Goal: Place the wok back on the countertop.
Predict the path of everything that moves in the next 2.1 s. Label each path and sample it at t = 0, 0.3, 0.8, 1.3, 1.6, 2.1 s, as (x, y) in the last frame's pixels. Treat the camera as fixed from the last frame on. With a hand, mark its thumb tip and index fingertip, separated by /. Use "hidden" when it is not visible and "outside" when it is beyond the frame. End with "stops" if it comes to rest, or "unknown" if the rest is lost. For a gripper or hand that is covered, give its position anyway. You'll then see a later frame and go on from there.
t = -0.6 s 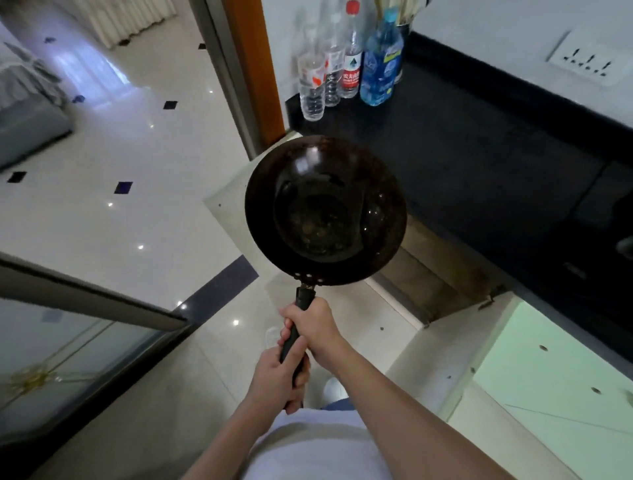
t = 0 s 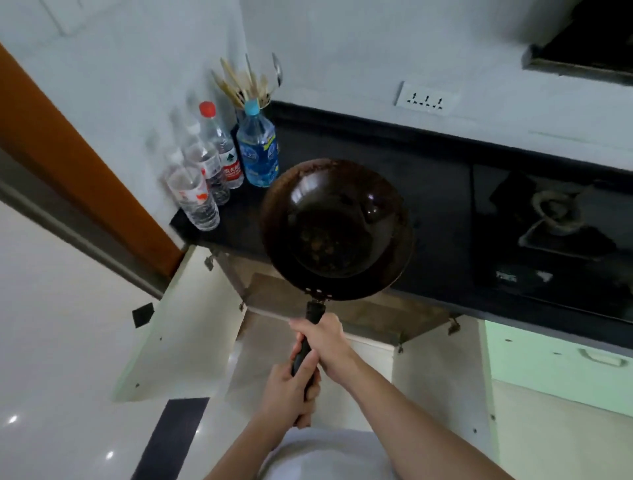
dark wok with black handle: (336, 232) (350, 208) (377, 174) (390, 166) (388, 167) (386, 170)
left hand: (319, 355)/(317, 385) (317, 313)/(311, 341) (347, 260)/(348, 283) (363, 242)/(365, 263) (361, 242)/(362, 262) (361, 242)/(359, 260)
right hand: (288, 325)/(298, 341) (300, 290)/(303, 300) (329, 247)/(335, 254) (343, 234)/(348, 239) (341, 233)/(346, 239) (342, 228)/(350, 235)

